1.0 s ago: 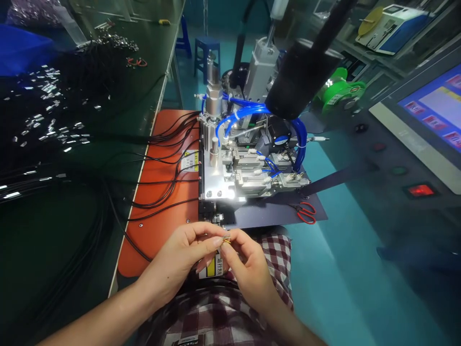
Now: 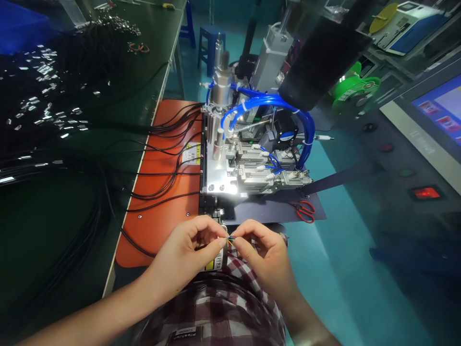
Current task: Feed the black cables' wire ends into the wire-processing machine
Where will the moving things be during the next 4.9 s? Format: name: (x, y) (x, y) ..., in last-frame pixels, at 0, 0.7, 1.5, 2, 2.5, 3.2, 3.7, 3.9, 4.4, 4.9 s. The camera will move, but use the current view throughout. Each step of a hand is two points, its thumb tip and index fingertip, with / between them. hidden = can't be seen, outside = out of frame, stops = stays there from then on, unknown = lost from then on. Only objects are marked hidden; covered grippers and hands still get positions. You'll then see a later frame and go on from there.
black cable with colored wire ends: (132, 241) (133, 241) (137, 237) (137, 239) (137, 244) (142, 236) (143, 233) (143, 237) (142, 237) (141, 240)
left hand: (230, 238)/(228, 241) (232, 234)/(228, 238) (232, 233)/(229, 233) (231, 234)/(227, 236) (227, 248)/(230, 254) (232, 245)/(231, 247) (231, 243)/(235, 241) (230, 242)/(234, 246) (233, 242)/(231, 247) (230, 246)/(228, 253)
right hand: (235, 239)/(234, 243) (235, 237)/(234, 244) (231, 233)/(233, 244) (239, 235)/(238, 237) (240, 238)/(242, 249) stops

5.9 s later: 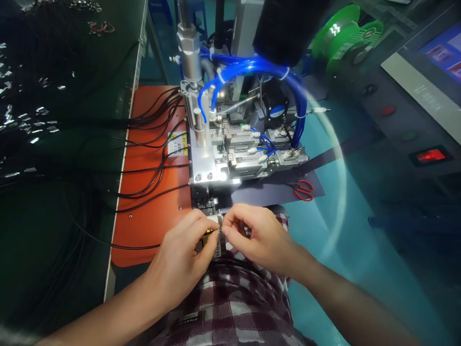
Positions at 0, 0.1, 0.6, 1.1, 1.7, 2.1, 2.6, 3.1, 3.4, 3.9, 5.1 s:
black cable with colored wire ends: (121, 247) (121, 247) (125, 242) (124, 243) (126, 243) (124, 244) (125, 243) (126, 243) (122, 244) (120, 247) (129, 220)
left hand: (215, 233)/(221, 234) (216, 231)/(222, 229) (223, 229)/(222, 232) (222, 229)/(220, 236) (220, 227)/(220, 232) (216, 221)/(215, 228) (216, 221)/(215, 227) (218, 222)/(217, 228) (217, 220)/(215, 227) (218, 222)/(216, 228) (202, 210)/(213, 202)
right hand: (227, 228)/(229, 236) (227, 231)/(229, 239) (225, 222)/(230, 230) (225, 225)/(229, 231) (224, 220)/(228, 229) (222, 222)/(224, 228) (220, 224)/(222, 230) (222, 220)/(225, 227) (221, 223)/(219, 223) (220, 219)/(220, 227) (220, 198)/(224, 205)

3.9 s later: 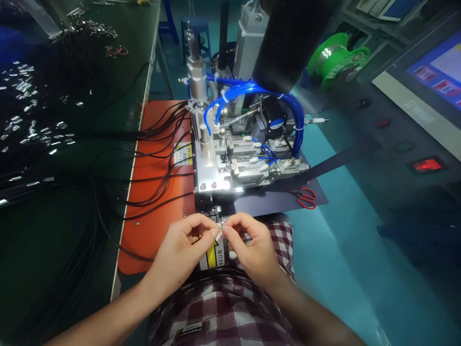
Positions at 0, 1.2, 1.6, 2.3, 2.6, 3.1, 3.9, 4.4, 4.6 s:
black cable with colored wire ends: (130, 253) (139, 227) (140, 225) (141, 224) (141, 224) (141, 224) (142, 224) (137, 224) (136, 225)
left hand: (222, 229)/(220, 236) (206, 218)/(217, 210) (204, 217)/(218, 209) (204, 218)/(219, 207) (206, 217)/(219, 208) (208, 217)/(218, 209) (210, 215)/(217, 208) (208, 216)/(215, 211) (207, 215)/(214, 211)
right hand: (224, 227)/(224, 235) (224, 206)/(228, 213) (224, 205)/(227, 211) (224, 206)/(226, 211) (224, 206)/(227, 211) (226, 205)/(226, 211) (224, 205)/(226, 212) (225, 203)/(225, 207) (221, 203)/(223, 208)

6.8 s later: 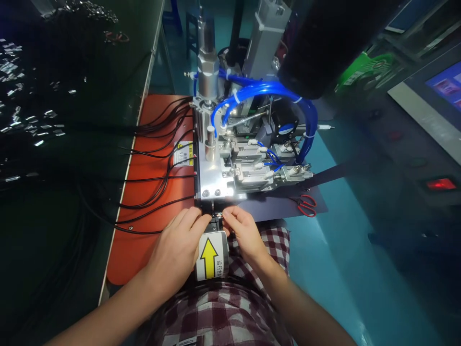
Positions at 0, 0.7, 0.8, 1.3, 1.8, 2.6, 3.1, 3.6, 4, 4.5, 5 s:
black cable with colored wire ends: (127, 230) (124, 232) (122, 233) (125, 220) (125, 220) (125, 220) (125, 220) (125, 220) hidden hidden hidden
black cable with colored wire ends: hidden hidden hidden hidden hidden hidden hidden hidden (78, 237) (84, 263) (68, 307)
left hand: (202, 228)/(212, 218) (200, 228)/(215, 217) (190, 233)/(204, 218) (174, 252)/(181, 223) (175, 251)/(180, 223) (177, 251)/(178, 222) (174, 219)/(181, 197) (26, 251)/(38, 218) (65, 182)/(65, 171) unknown
right hand: (222, 210)/(224, 219) (226, 208)/(224, 219) (232, 209)/(226, 218) (236, 217)/(233, 226) (236, 219)/(234, 230) (225, 208)/(225, 221) (236, 222)/(236, 232) (256, 229)/(254, 236) (143, 304)/(121, 280) (196, 287)/(194, 271) (206, 261)/(209, 253)

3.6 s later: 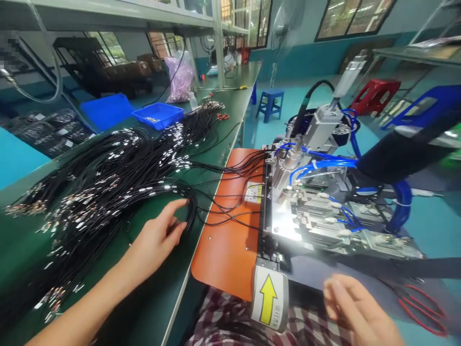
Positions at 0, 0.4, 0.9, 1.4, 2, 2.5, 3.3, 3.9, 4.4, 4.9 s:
black cable with colored wire ends: hidden (208, 224) (234, 235) (206, 259) (208, 255) (204, 250) (205, 254) (205, 258) (208, 256) (209, 256)
left hand: (186, 222)/(189, 208) (209, 193)/(215, 189) unknown
right hand: (327, 281)/(324, 292) (231, 286)/(230, 258) (286, 281)/(278, 274) (279, 280)/(278, 277) (318, 272)/(307, 275) (306, 275)/(308, 280) (295, 279)/(297, 291) (294, 281)/(296, 293) (305, 276)/(302, 285) (304, 276)/(303, 287)

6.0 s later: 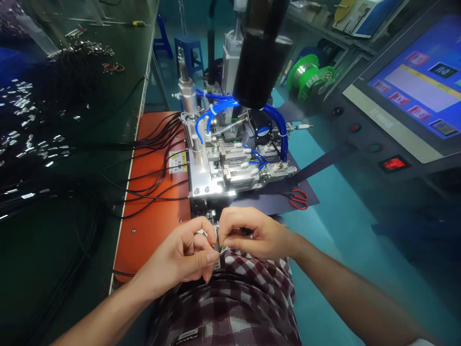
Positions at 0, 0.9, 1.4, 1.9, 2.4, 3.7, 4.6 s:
black cable with colored wire ends: (104, 268) (97, 274) (95, 275) (99, 273) (100, 275) (103, 276) (105, 276)
left hand: (224, 252)/(215, 248) (216, 234)/(212, 240) (215, 233)/(213, 239) (214, 232)/(216, 234) (214, 230)/(212, 236) (218, 236)/(219, 237) (222, 238)/(220, 241)
right hand: (224, 242)/(222, 253) (222, 232)/(224, 239) (221, 232)/(224, 240) (215, 239)/(218, 249) (213, 247)/(216, 257) (226, 238)/(226, 243) (228, 239)/(224, 235)

